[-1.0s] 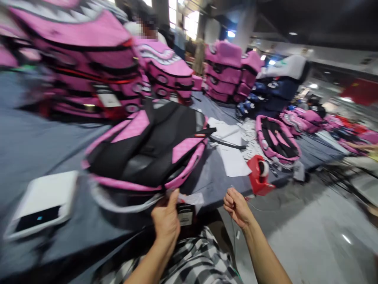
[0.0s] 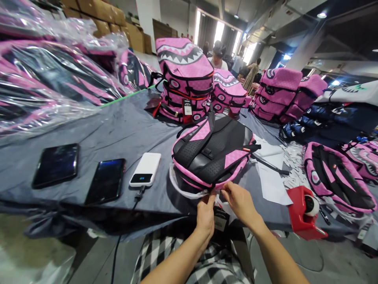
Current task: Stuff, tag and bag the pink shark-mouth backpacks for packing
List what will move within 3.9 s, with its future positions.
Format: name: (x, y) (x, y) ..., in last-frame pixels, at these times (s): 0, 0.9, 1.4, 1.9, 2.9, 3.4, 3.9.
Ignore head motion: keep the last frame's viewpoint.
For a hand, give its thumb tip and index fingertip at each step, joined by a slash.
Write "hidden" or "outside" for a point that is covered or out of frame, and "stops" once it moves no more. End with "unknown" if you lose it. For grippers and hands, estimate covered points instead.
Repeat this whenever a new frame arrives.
pink shark-mouth backpack with black back panel: (213, 154) (216, 155) (219, 156) (228, 175) (217, 167) (220, 163) (228, 164)
left hand: (215, 190)/(216, 189) (216, 190)/(212, 190) (217, 231)/(214, 217) (215, 128)/(206, 130) (184, 124)/(182, 127) (195, 98)/(191, 100) (229, 122)/(222, 126)
right hand: (222, 191)/(222, 193) (217, 193)/(220, 201) (220, 201)/(218, 205) (267, 191)/(267, 190) (188, 137)/(191, 141) (197, 118)/(195, 115) (223, 178)/(219, 181)

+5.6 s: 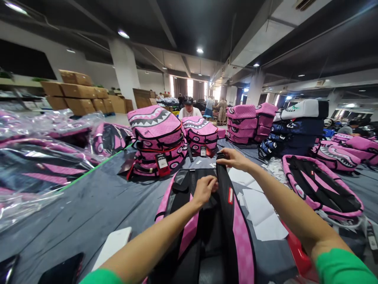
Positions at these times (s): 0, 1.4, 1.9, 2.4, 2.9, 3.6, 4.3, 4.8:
pink shark-mouth backpack with black back panel: (207, 229) (200, 217) (199, 212) (200, 221) (201, 229) (199, 220) (197, 215) (199, 214)
left hand: (221, 180)/(221, 186) (220, 189)/(218, 192) (189, 174)/(179, 169) (188, 192)/(188, 184) (196, 185)/(192, 183) (206, 198)/(203, 189) (191, 190)/(194, 183) (212, 257)/(206, 263)
right hand: (215, 163)/(218, 158) (204, 163)/(206, 161) (206, 175)/(206, 169) (210, 190)/(208, 184) (209, 185)/(208, 181) (216, 178)/(217, 174) (194, 222)/(188, 208) (199, 210)/(195, 201)

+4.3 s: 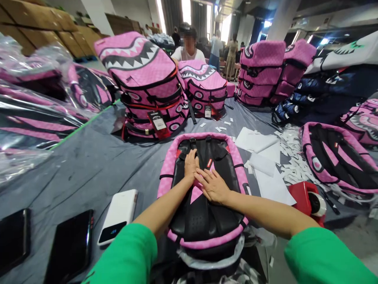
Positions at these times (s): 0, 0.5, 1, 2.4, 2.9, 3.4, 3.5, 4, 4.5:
pink shark-mouth backpack with black back panel: (204, 189) (206, 189) (205, 190) (211, 208) (213, 201) (352, 143) (373, 141) (363, 147) (309, 126)
left hand: (196, 157)/(199, 149) (220, 222)/(213, 225) (212, 196)/(214, 177) (213, 173)/(209, 159) unknown
right hand: (201, 189)/(194, 176) (206, 178)/(201, 168) (205, 240)/(197, 235) (227, 164)/(222, 157) (247, 220)/(246, 221) outside outside (322, 162)/(327, 159) (253, 132)/(251, 134)

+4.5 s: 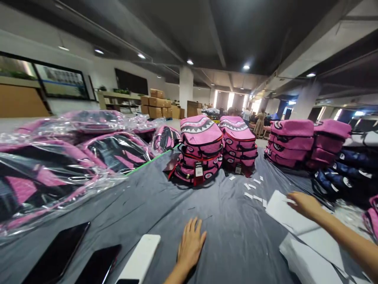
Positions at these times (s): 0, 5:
right hand: (290, 201)/(288, 203) (284, 214)/(285, 206)

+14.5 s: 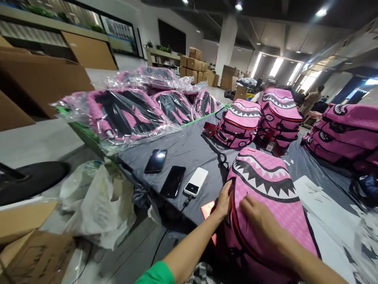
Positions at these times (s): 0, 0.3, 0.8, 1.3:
left hand: (233, 189)/(233, 180) (237, 184)/(236, 187) (270, 277)/outside (293, 279)/(290, 280)
right hand: (244, 210)/(241, 216) (242, 187)/(233, 184) (237, 170)/(234, 170) outside/(295, 274)

